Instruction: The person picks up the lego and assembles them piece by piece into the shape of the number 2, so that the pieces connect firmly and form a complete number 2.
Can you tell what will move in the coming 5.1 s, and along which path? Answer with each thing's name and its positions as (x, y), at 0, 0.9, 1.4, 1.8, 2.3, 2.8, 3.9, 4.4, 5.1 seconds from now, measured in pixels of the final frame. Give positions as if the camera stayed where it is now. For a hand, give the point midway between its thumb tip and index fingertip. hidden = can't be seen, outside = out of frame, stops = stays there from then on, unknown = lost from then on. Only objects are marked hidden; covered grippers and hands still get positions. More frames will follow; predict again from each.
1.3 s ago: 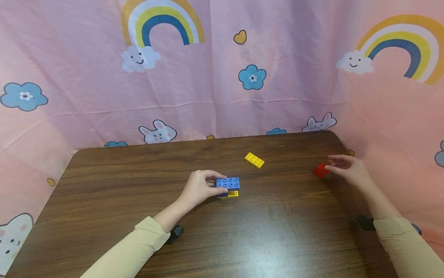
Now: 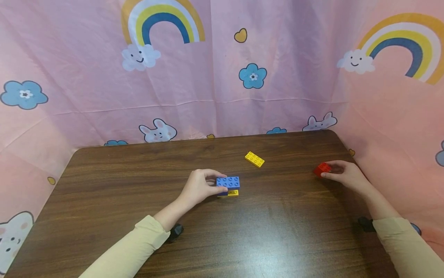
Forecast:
red square lego brick: (322, 170) (321, 169) (316, 166) (310, 164) (302, 164) (293, 162) (280, 161) (273, 163) (265, 165)
right hand: (316, 169) (315, 169) (309, 166) (303, 165) (296, 163) (286, 161) (274, 161) (266, 162) (258, 165)

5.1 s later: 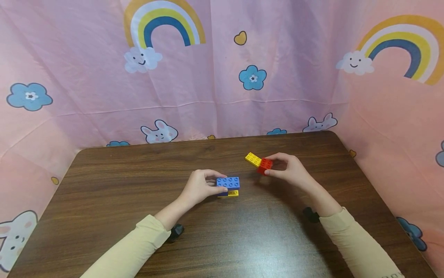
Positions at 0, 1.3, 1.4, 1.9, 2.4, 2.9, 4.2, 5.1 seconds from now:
red square lego brick: (265, 166) (247, 172) (245, 172) (239, 174) (237, 176) stops
right hand: (258, 165) (240, 170) (238, 170) (233, 173) (231, 174) (228, 176) (228, 179) (227, 180)

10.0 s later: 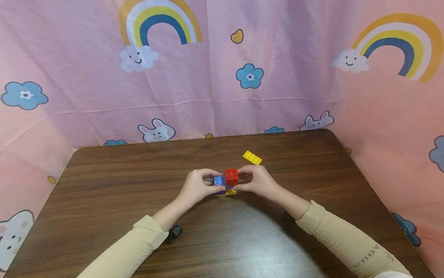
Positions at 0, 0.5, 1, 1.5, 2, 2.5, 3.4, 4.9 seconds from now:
right hand: (226, 182) (226, 182) (226, 183) (233, 180) (243, 167) (248, 159) (249, 156) (247, 161)

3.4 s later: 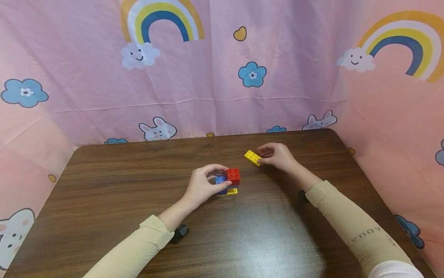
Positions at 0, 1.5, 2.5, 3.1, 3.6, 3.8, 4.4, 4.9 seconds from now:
right hand: (250, 155) (249, 161) (251, 161) (249, 161) (246, 161) (245, 161) stops

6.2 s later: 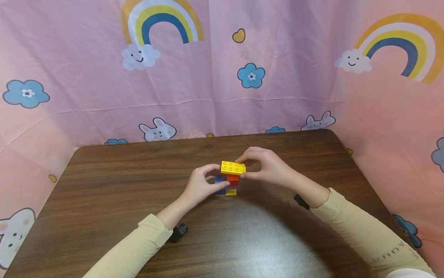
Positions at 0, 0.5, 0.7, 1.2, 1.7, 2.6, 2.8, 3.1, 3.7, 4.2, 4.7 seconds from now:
flat yellow lego plate: (233, 168) (228, 172) stops
right hand: (232, 170) (226, 174) stops

